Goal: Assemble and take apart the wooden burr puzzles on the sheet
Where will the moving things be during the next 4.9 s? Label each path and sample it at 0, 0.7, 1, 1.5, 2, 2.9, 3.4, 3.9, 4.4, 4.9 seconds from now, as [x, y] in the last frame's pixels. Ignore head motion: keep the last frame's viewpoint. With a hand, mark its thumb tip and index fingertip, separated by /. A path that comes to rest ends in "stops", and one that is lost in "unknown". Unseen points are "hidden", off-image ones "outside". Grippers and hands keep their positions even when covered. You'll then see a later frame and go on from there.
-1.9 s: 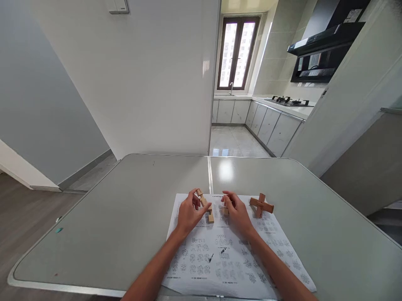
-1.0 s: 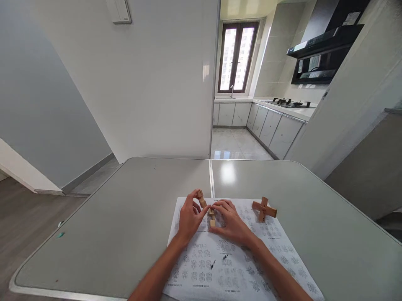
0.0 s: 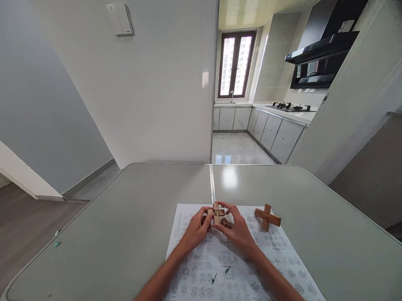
light wooden burr puzzle: [212, 212] [214, 216] [214, 217] [215, 216] [213, 216] [205, 210] [206, 213] [210, 216] [216, 220] [215, 217]
light notched wooden piece: [227, 223] [227, 223] [227, 223] [227, 223] [227, 223] [215, 226] [214, 220] [211, 223] [214, 229] hidden
left hand: [214, 212]/[217, 212] [214, 215]/[214, 205] [216, 219]/[216, 206] [213, 212]/[214, 208] [217, 216]/[215, 210] [203, 206]/[203, 206] [204, 206]/[204, 208] [210, 210]/[210, 211] [217, 218]/[216, 217] [215, 216]/[213, 215]
right hand: [216, 223]/[217, 204] [219, 220]/[215, 205] [220, 222]/[213, 207] [216, 224]/[217, 204] [217, 224]/[216, 208] [221, 214]/[218, 217] [226, 210]/[222, 208] [224, 211]/[225, 215] [222, 213]/[226, 219] [218, 218]/[219, 217]

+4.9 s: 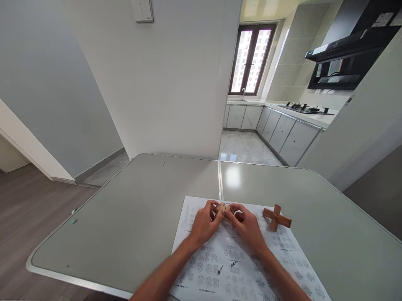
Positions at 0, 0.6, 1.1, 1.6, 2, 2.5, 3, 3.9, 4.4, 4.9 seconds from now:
light wooden burr puzzle: [224, 210] [223, 210] [223, 214] [224, 213] [223, 210] [226, 212] [239, 198] [256, 201] stops
left hand: [224, 209]/[222, 208] [224, 213]/[223, 208] [228, 225]/[225, 205] [230, 223]/[225, 203] [232, 221]/[226, 202] [231, 226]/[230, 202] [224, 208]/[218, 197] [223, 209]/[223, 208] [226, 225]/[229, 226] [226, 225]/[229, 226]
right hand: [227, 210]/[228, 211] [228, 210]/[228, 213] [229, 209]/[229, 214] [231, 207]/[228, 211] [231, 207]/[226, 207] [234, 208]/[234, 222] [244, 201]/[241, 209] [249, 201]/[249, 202] [244, 202]/[244, 205] [245, 203]/[245, 205]

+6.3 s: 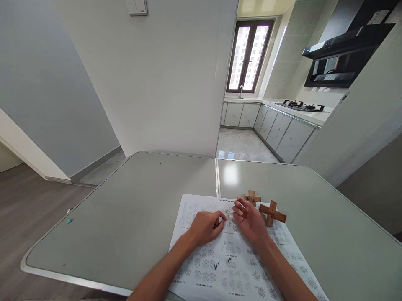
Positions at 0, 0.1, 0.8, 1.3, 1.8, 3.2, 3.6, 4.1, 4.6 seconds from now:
dark wooden cross puzzle: [272, 213] [272, 213] [272, 213] [274, 212] [273, 213] [237, 217] [236, 214] [236, 212] [230, 206]
left hand: [222, 222]/[225, 223] [222, 222]/[224, 223] [223, 222]/[225, 222] [222, 222]/[225, 222] [223, 222]/[225, 222] [221, 210]/[223, 203] [231, 218]/[234, 213] [228, 213]/[226, 210] [223, 203]/[222, 207]
right hand: [241, 199]/[242, 201] [241, 199]/[242, 201] [261, 199]/[263, 215] [269, 199]/[268, 217] [261, 201]/[265, 216] [223, 218]/[227, 229] [223, 217]/[221, 223] [222, 215]/[224, 224] [219, 215]/[225, 231]

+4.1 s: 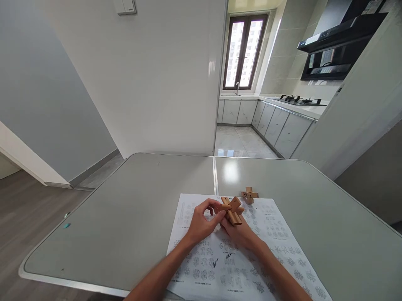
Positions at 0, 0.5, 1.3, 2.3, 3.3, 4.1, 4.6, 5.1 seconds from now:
dark wooden cross puzzle: [232, 210] [226, 204] [215, 200] [214, 203] [211, 203] [215, 210] [221, 208] [212, 201]
left hand: [224, 211]/[222, 208] [219, 202]/[218, 206] [209, 195]/[208, 203] [224, 215]/[214, 195] [222, 212]/[212, 196] [227, 222]/[212, 196] [228, 223]/[217, 194] [220, 208]/[205, 190]
right hand: [219, 214]/[221, 222] [216, 213]/[222, 229] [221, 204]/[220, 209] [223, 205]/[220, 208] [221, 208]/[218, 211] [226, 202]/[220, 207] [233, 198]/[223, 203] [237, 196]/[231, 205]

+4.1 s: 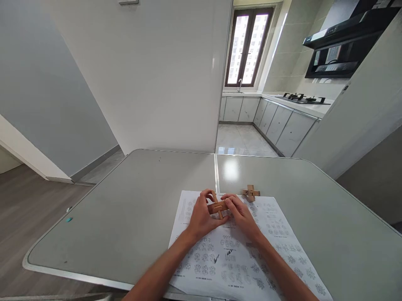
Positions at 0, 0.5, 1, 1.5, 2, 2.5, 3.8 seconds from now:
dark wooden cross puzzle: [217, 207] [223, 205] [214, 197] [214, 198] [216, 199] [217, 199] [224, 205]
dark slotted wooden piece: hidden [226, 206] [231, 204] [216, 225] stops
left hand: [228, 219]/[214, 192] [229, 219]/[219, 191] [222, 205]/[207, 187] [221, 203]/[208, 188] [224, 206]/[211, 189] [225, 207]/[214, 191] [218, 197]/[217, 193]
right hand: [228, 199]/[222, 204] [235, 195]/[225, 200] [239, 193]/[232, 202] [222, 204]/[222, 215] [222, 205]/[221, 209] [226, 201]/[221, 192] [230, 199]/[220, 196]

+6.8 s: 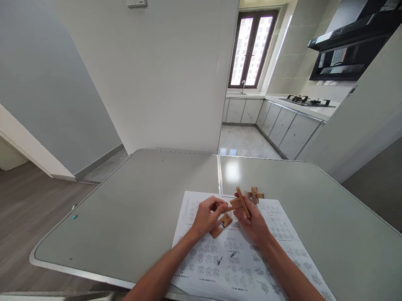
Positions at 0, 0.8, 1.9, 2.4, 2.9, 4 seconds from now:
dark wooden cross puzzle: [241, 202] [232, 199] [225, 208] [220, 208] [220, 215] [201, 194]
left hand: [228, 205]/[227, 208] [223, 201]/[221, 208] [221, 209]/[220, 209] [215, 213]/[222, 208] [226, 215]/[227, 213] [211, 202]/[210, 195]
right hand: [244, 196]/[233, 196] [240, 196]/[240, 209] [224, 209]/[229, 219] [225, 209]/[232, 220] [228, 204]/[234, 216] [230, 203]/[236, 215]

